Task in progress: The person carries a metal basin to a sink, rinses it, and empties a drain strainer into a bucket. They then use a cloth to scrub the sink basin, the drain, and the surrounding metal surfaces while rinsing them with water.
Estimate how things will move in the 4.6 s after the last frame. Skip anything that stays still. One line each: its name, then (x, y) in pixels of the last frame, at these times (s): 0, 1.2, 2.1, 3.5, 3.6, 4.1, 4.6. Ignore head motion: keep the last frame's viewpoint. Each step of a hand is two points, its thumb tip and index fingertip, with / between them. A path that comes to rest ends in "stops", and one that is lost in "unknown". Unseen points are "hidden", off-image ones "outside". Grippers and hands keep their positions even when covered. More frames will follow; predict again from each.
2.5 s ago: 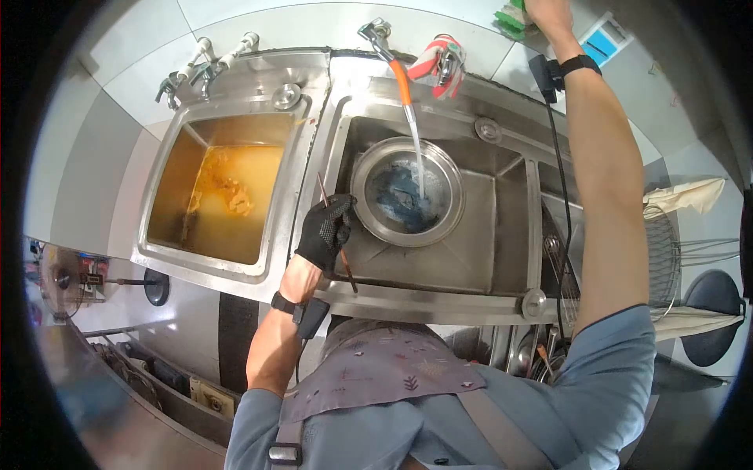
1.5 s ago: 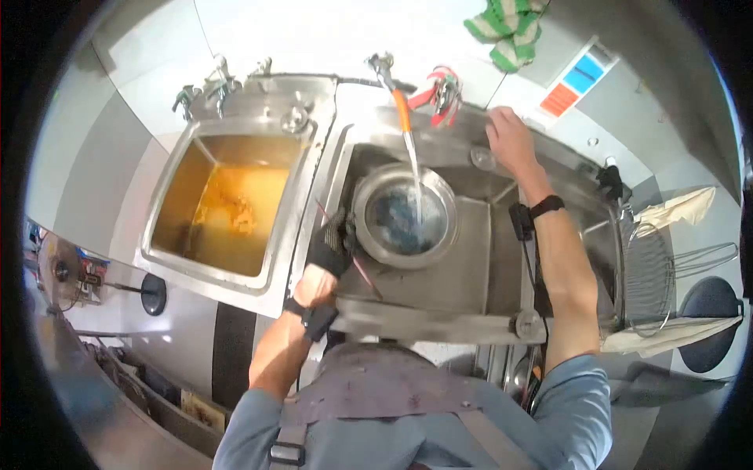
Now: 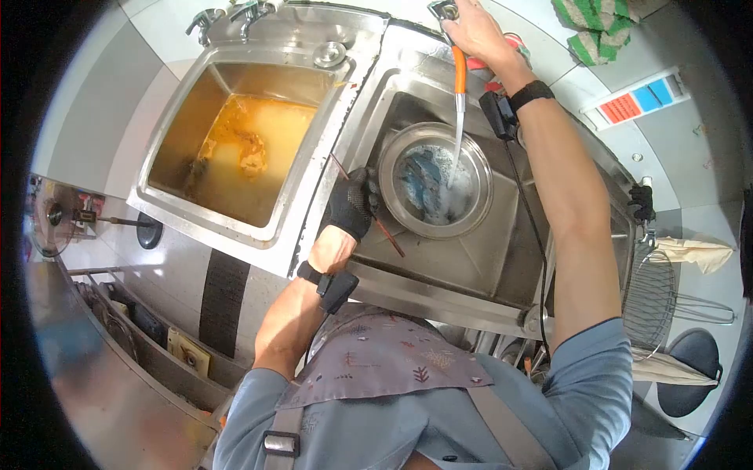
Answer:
round metal basin: (434, 180) (424, 179) (434, 180) (270, 307) (239, 330) (227, 413) (240, 425)
reddish-brown chopstick: (368, 207) (379, 196) (371, 179) (225, 357) (214, 383) (260, 451) (296, 448)
left hand: (365, 170)/(375, 174) (395, 174)/(401, 187) (389, 171)/(376, 175) (200, 343)/(203, 318) (189, 372)/(187, 350) (238, 453)/(234, 445) (282, 463)/(278, 460)
right hand: (451, 20)/(457, 3) (395, 39)/(410, 15) (480, 175)/(478, 180) (349, 237)/(347, 240) (286, 258)/(290, 258) (203, 371)/(206, 361) (199, 399)/(199, 391)

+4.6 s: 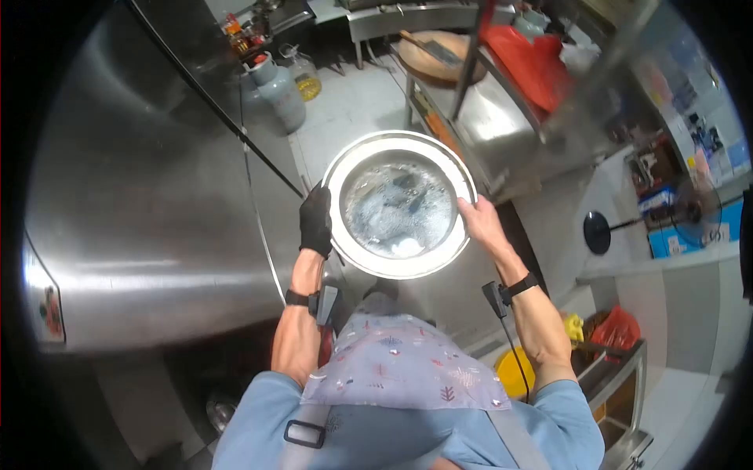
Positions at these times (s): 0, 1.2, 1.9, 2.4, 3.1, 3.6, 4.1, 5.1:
round metal basin: (399, 204) (422, 246) (410, 287) (411, 267) (420, 286) (399, 153) (373, 126) (360, 173)
reddish-brown chopstick: (322, 223) (350, 281) (359, 264) (375, 238) (362, 196) (354, 169) (337, 154) (357, 195)
left hand: (325, 190)/(331, 185) (352, 260)/(347, 252) (367, 251)/(365, 239) (383, 231)/(382, 226) (385, 265)/(381, 256) (357, 164)/(353, 161) (335, 141)/(334, 141) (356, 188)/(361, 192)
right hand: (462, 201)/(464, 203) (438, 207)/(439, 204) (460, 259)/(463, 259) (461, 255)/(465, 251) (461, 266)/(463, 259) (432, 133)/(431, 132) (399, 101)/(402, 102) (387, 174)/(387, 172)

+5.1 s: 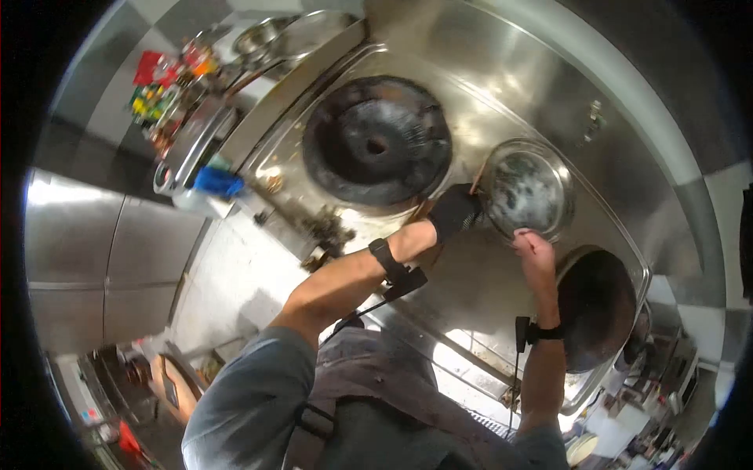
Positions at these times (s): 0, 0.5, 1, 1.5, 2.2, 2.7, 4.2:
round metal basin: (528, 192) (195, 270) hidden hidden hidden hidden hidden
reddish-brown chopstick: (469, 197) (172, 243) (131, 316) (95, 323) (77, 362) hidden hidden
left hand: (481, 194)/(476, 204) (171, 227)/(179, 237) (135, 307)/(137, 303) (94, 311)/(95, 309) (73, 352)/(73, 351) unknown
right hand: (517, 238)/(516, 237) (203, 293)/(209, 298) (151, 281)/(146, 272) (102, 262)/(101, 260) (65, 311)/(67, 312) (64, 361)/(66, 363) unknown

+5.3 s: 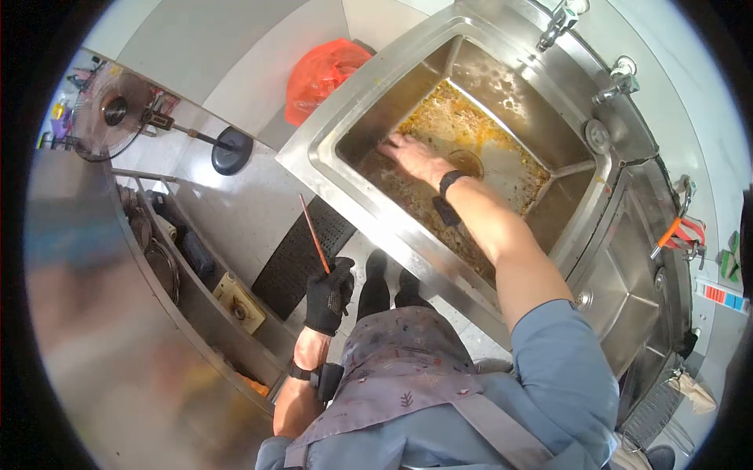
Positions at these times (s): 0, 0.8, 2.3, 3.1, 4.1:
reddish-brown chopstick: (321, 254) (323, 229) (325, 222) (312, 221) (324, 231)
small dark scrubbing cloth: (387, 146) (458, 188) (465, 191) (467, 194) hidden
left hand: (345, 266)/(351, 268) (344, 242)/(349, 247) (346, 240)/(345, 253) (339, 238)/(343, 239) (353, 251)/(355, 259)
right hand: (400, 156)/(390, 142) (463, 193)/(465, 191) (464, 193)/(469, 193) (468, 194)/(471, 192) (479, 184)/(476, 180)

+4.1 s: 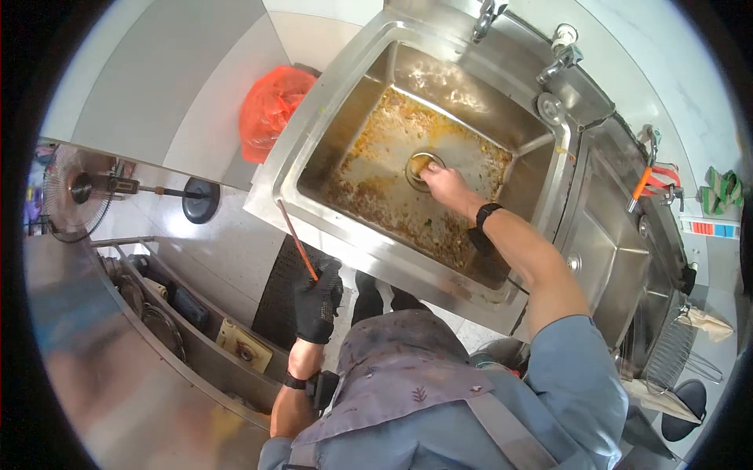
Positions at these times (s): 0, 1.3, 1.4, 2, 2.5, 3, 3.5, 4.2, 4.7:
reddish-brown chopstick: (306, 258) (501, 330) (513, 339) (535, 409) (517, 391) (534, 402) (540, 376) (329, 254) (326, 243)
metal drain strainer: (421, 168) (559, 303) (569, 324) (554, 429) (519, 421) (525, 416) (608, 393) (428, 184) (429, 186)
small dark scrubbing cloth: hidden hidden hidden hidden (508, 424) (514, 422) (589, 412) hidden hidden
left hand: (334, 269)/(338, 276) (497, 353)/(496, 345) (504, 361)/(502, 356) (519, 427)/(520, 422) (507, 404)/(505, 403) (522, 418)/(522, 415) (530, 392)/(529, 390) (343, 287)/(345, 275) (334, 259)/(347, 262)
right hand: (433, 182)/(430, 179) (548, 329)/(550, 325) (555, 349)/(557, 346) (545, 434)/(547, 433) (516, 425)/(518, 422) (524, 422)/(524, 418) (600, 400)/(599, 397) (437, 195)/(437, 188) (441, 207)/(434, 201)

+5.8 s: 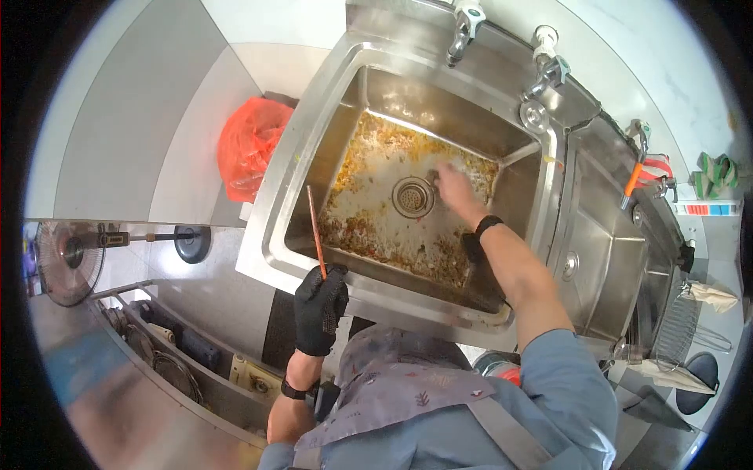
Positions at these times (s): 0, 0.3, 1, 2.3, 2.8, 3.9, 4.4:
small dark scrubbing cloth: (435, 179) (459, 157) (382, 152) (340, 193) (342, 210) (343, 244) (377, 229)
right hand: (442, 183)/(439, 173) (458, 152)/(461, 149) (391, 150)/(391, 148) (348, 187)/(340, 185) (343, 212)/(340, 212) (349, 243)/(346, 242) (387, 233)/(384, 232)

